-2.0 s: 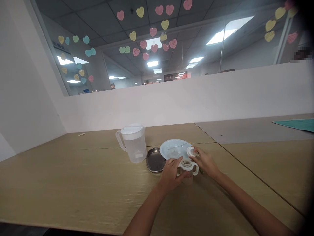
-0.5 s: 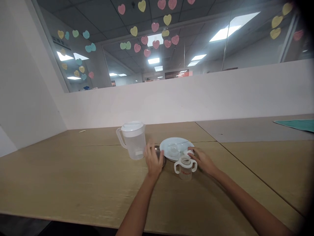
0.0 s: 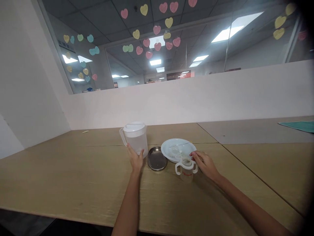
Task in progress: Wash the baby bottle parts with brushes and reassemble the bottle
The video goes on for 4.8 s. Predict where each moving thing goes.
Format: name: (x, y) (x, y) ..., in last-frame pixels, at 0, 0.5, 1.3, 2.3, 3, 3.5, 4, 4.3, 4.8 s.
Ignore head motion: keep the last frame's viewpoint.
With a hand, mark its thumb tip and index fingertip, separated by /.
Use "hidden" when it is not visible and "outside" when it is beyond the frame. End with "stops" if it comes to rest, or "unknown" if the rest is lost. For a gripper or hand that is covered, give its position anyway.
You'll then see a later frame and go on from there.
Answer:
translucent plastic pitcher: (136, 140) (136, 139) (136, 138) (157, 141) (157, 141) (159, 141) (162, 143) stops
right hand: (194, 153)/(191, 157) (190, 156)/(189, 161) (190, 157)/(192, 163) stops

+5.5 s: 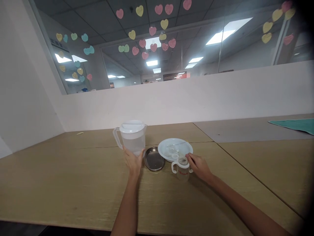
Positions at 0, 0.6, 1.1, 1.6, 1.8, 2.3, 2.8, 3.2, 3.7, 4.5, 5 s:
translucent plastic pitcher: (133, 137) (132, 141) (131, 144) stops
yellow sponge brush with green handle: hidden hidden (195, 163) (194, 159) (194, 157) (203, 146) (196, 134) (191, 135) (180, 145) (179, 149) (179, 153)
bottle straw with white weighted end: hidden hidden hidden hidden (168, 154) (162, 147) (160, 147) (159, 146) (162, 145) (159, 142) (152, 142)
left hand: (142, 149)/(123, 145) (141, 149)/(123, 147) (151, 145)/(139, 139) (170, 155)/(169, 156) (169, 156)/(170, 152) (166, 150)/(159, 141) (165, 146)/(154, 140) (162, 146)/(154, 141) (166, 146)/(163, 143) (163, 145)/(156, 146) (157, 143)/(148, 142)
right hand: (187, 156)/(189, 164) (187, 156)/(188, 163) (203, 147)/(201, 151) unknown

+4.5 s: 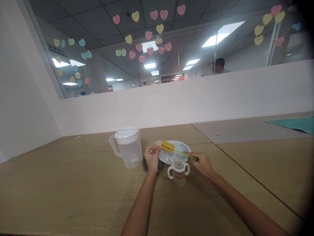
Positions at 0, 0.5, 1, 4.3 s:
yellow sponge brush with green handle: (178, 151) (177, 156) (185, 148) (183, 153)
bottle straw with white weighted end: (157, 146) (150, 145) (147, 149) (153, 166)
left hand: (161, 148)/(154, 149) (155, 146)/(146, 146) (146, 147)/(138, 144) unknown
right hand: (191, 157)/(184, 153) (192, 159)/(185, 156) (199, 154)/(192, 149) (195, 159)/(188, 155)

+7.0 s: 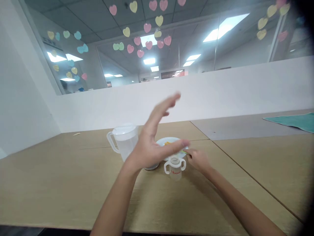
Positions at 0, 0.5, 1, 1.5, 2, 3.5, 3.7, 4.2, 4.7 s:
yellow sponge brush with green handle: (181, 151) (176, 149) (173, 144) (174, 149) (173, 151) (182, 137) (183, 138) (174, 147) (179, 149)
clear bottle cap: hidden (159, 149) (156, 147) (154, 146) (156, 149) (147, 149) stops
left hand: (175, 135)/(171, 114) (162, 151)/(161, 151) (158, 147)/(158, 144) (159, 145)/(154, 138) (159, 144)/(161, 141) (165, 146)/(168, 144) (177, 150)/(179, 148) (155, 142)/(153, 135) (145, 155)/(149, 147)
right hand: (189, 155)/(183, 151) (188, 154)/(182, 151) (189, 151)/(182, 146) (190, 154)/(181, 150) (189, 155)/(180, 151) (195, 146)/(189, 141) (196, 146)/(189, 141) (190, 151)/(182, 148) (193, 152)/(186, 149)

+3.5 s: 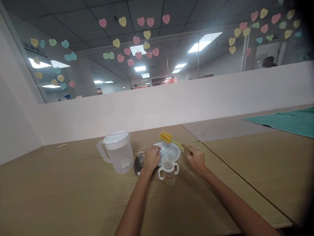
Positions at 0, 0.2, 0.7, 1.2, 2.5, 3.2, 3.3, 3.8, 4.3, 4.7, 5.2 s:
baby bottle with white handles: (169, 173) (169, 173) (169, 173) (169, 173) (169, 173) (169, 173) (169, 173) (169, 173) (183, 175) (183, 176) (152, 156)
white bottle collar ring: (165, 160) (165, 160) (165, 160) (165, 160) (159, 161) (156, 158) (151, 155) (142, 163) (140, 164) stops
yellow sponge brush with green handle: (175, 142) (176, 143) (168, 153) (173, 154) (174, 157) (172, 152) (172, 150) (174, 148) (175, 146) (175, 147) (179, 138)
left hand: (159, 152)/(162, 150) (171, 155)/(173, 153) (149, 148)/(146, 142) (139, 163)/(143, 155) (160, 162)/(161, 159) (157, 161)/(157, 159) (151, 159)/(151, 157) (143, 162)/(140, 156) (178, 175)/(177, 168) (189, 183)/(184, 166) (157, 156)/(147, 149)
right hand: (187, 150)/(182, 145) (188, 150)/(182, 145) (183, 155)/(176, 152) (186, 156)/(180, 154) (187, 157)/(181, 156) (186, 155)/(181, 153) (187, 154)/(181, 152) (186, 153)/(182, 151) (187, 152)/(182, 149) (187, 153)/(182, 150) (188, 145)/(183, 150)

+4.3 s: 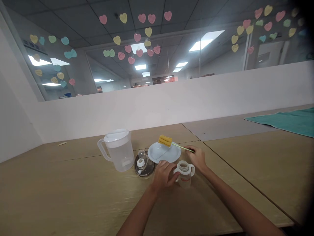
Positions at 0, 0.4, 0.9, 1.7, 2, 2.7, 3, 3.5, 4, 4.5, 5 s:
baby bottle with white handles: (184, 174) (185, 174) (153, 154) (159, 158) (152, 153) (175, 170) (172, 169) (173, 172) stops
yellow sponge brush with green handle: (176, 145) (176, 145) (180, 137) (172, 157) (174, 153) (183, 151) (183, 156) (185, 163) stops
clear silicone nipple: hidden hidden hidden hidden hidden hidden hidden hidden hidden (143, 158) (146, 150)
thin wire straw brush: (164, 153) (164, 153) (164, 153) (164, 153) (164, 153) (164, 153) (164, 153) (164, 153) (160, 156) (160, 145) (151, 127)
left hand: (179, 174)/(177, 167) (190, 182)/(185, 165) (158, 155)/(148, 147) (160, 160)/(168, 154) (153, 156)/(161, 150) (179, 178)/(171, 158) (176, 177)/(168, 156) (159, 164)/(157, 153) (149, 162)/(150, 163) (142, 159)/(144, 157) (143, 152)/(145, 149)
right hand: (188, 151)/(183, 148) (187, 151)/(183, 148) (189, 143)/(183, 148) (178, 153)/(179, 156) (183, 148)/(187, 153) (187, 156)/(189, 157) (184, 161)/(187, 162) (185, 155)/(187, 158) (167, 151)/(163, 150) (168, 145)/(164, 146) (164, 134)/(161, 134)

